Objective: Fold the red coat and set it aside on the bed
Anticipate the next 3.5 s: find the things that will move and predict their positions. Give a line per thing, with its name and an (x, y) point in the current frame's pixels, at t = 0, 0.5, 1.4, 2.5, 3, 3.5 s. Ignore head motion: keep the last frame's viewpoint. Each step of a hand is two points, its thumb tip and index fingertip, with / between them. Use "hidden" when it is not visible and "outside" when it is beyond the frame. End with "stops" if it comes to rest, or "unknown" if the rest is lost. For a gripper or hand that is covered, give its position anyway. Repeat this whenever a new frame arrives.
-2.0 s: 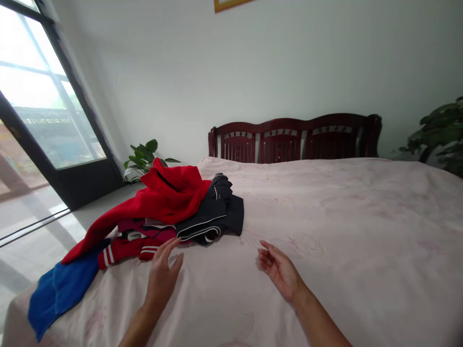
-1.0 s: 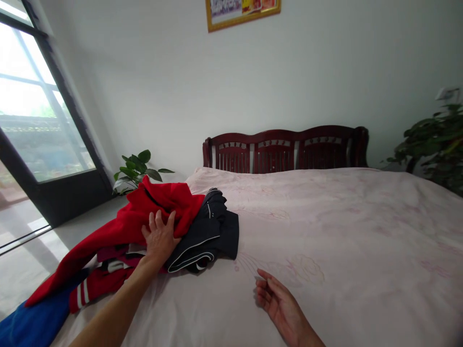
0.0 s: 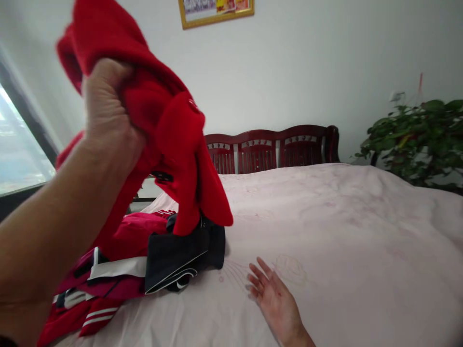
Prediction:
red coat: (159, 130) (283, 246) (281, 248) (286, 253) (262, 259) (264, 235)
navy garment with white piping: (184, 254) (181, 243) (181, 222) (167, 240) stops
left hand: (141, 73)/(144, 62) (196, 215)/(197, 206) (175, 190)/(172, 187) (258, 275)/(262, 273) (192, 268)/(201, 258) (193, 273)/(201, 268)
right hand: (272, 270)/(260, 261) (348, 275)/(337, 263) (327, 267)/(326, 262) (327, 270)/(326, 263) (319, 270)/(314, 257) (303, 203)/(307, 195)

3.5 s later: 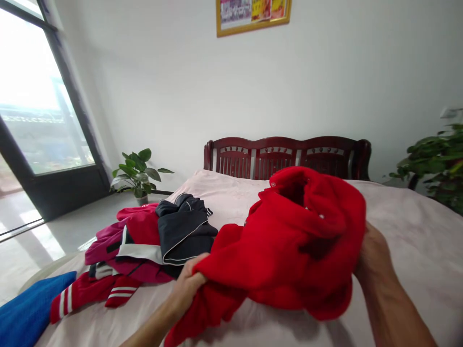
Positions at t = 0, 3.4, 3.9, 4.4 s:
red coat: (289, 246) (282, 274) (288, 280) (288, 280)
left hand: (213, 269)/(220, 266) (235, 248)/(229, 236) (261, 264)/(259, 249) (271, 297)/(276, 272)
right hand: (334, 219)/(338, 212) (374, 283)/(374, 270) (339, 281)/(336, 268) (326, 291)/(327, 272)

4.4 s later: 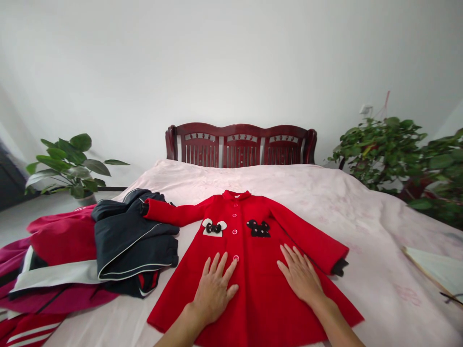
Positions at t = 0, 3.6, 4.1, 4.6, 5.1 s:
red coat: (247, 262) (242, 242) stops
left hand: (232, 284)/(237, 259) (222, 286)/(228, 267) (211, 247)/(204, 235) (219, 208)/(219, 199) (216, 213)/(219, 207)
right hand: (279, 264)/(281, 247) (285, 180)/(281, 181) unknown

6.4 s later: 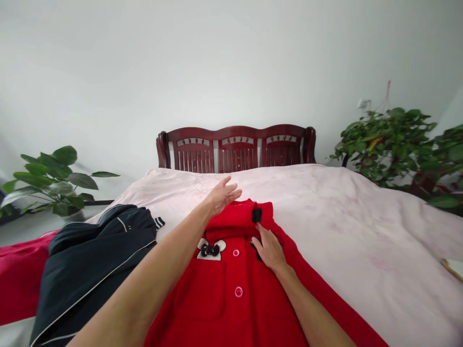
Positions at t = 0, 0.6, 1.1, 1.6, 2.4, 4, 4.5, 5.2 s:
red coat: (241, 275) (240, 271) (244, 287) (244, 287) (249, 314) outside (246, 288) (245, 283)
left hand: (234, 185)/(230, 178) (220, 226)/(220, 217) (218, 252)/(222, 235) outside/(181, 311) outside/(153, 317) unknown
right hand: (254, 237)/(256, 223) (256, 216)/(263, 201) (265, 229)/(266, 218) (295, 276)/(297, 256) (362, 331)/(357, 298) unknown

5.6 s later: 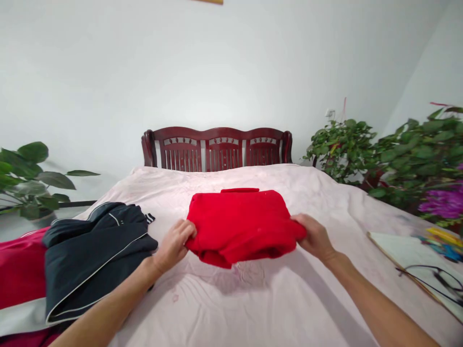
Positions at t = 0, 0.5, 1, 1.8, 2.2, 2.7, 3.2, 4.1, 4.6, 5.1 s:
red coat: (241, 227) (241, 256) stops
left hand: (186, 246)/(193, 242) (197, 252)/(213, 246) (213, 257)/(212, 239) stops
right hand: (295, 232)/(288, 223) (288, 225)/(277, 215) (262, 243)/(265, 228) (244, 239)/(244, 242) (267, 217)/(266, 220) unknown

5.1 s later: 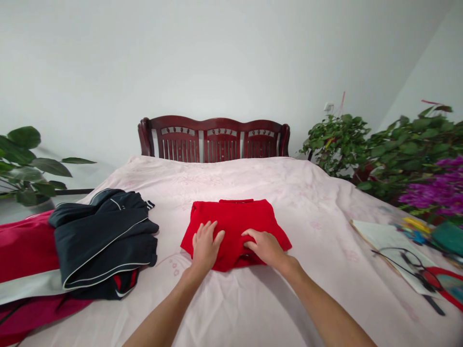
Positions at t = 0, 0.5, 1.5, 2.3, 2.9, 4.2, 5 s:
left hand: (223, 235)/(219, 224) (235, 235)/(236, 233) (235, 229)/(236, 230) (230, 228)/(231, 225) (233, 243)/(235, 237) (202, 227)/(190, 218) (200, 229)/(190, 220)
right hand: (246, 242)/(242, 237) (242, 235)/(237, 229) (244, 231)/(240, 224) (241, 226)/(234, 220) (244, 232)/(237, 234) (265, 220)/(270, 212) (250, 244)/(252, 251)

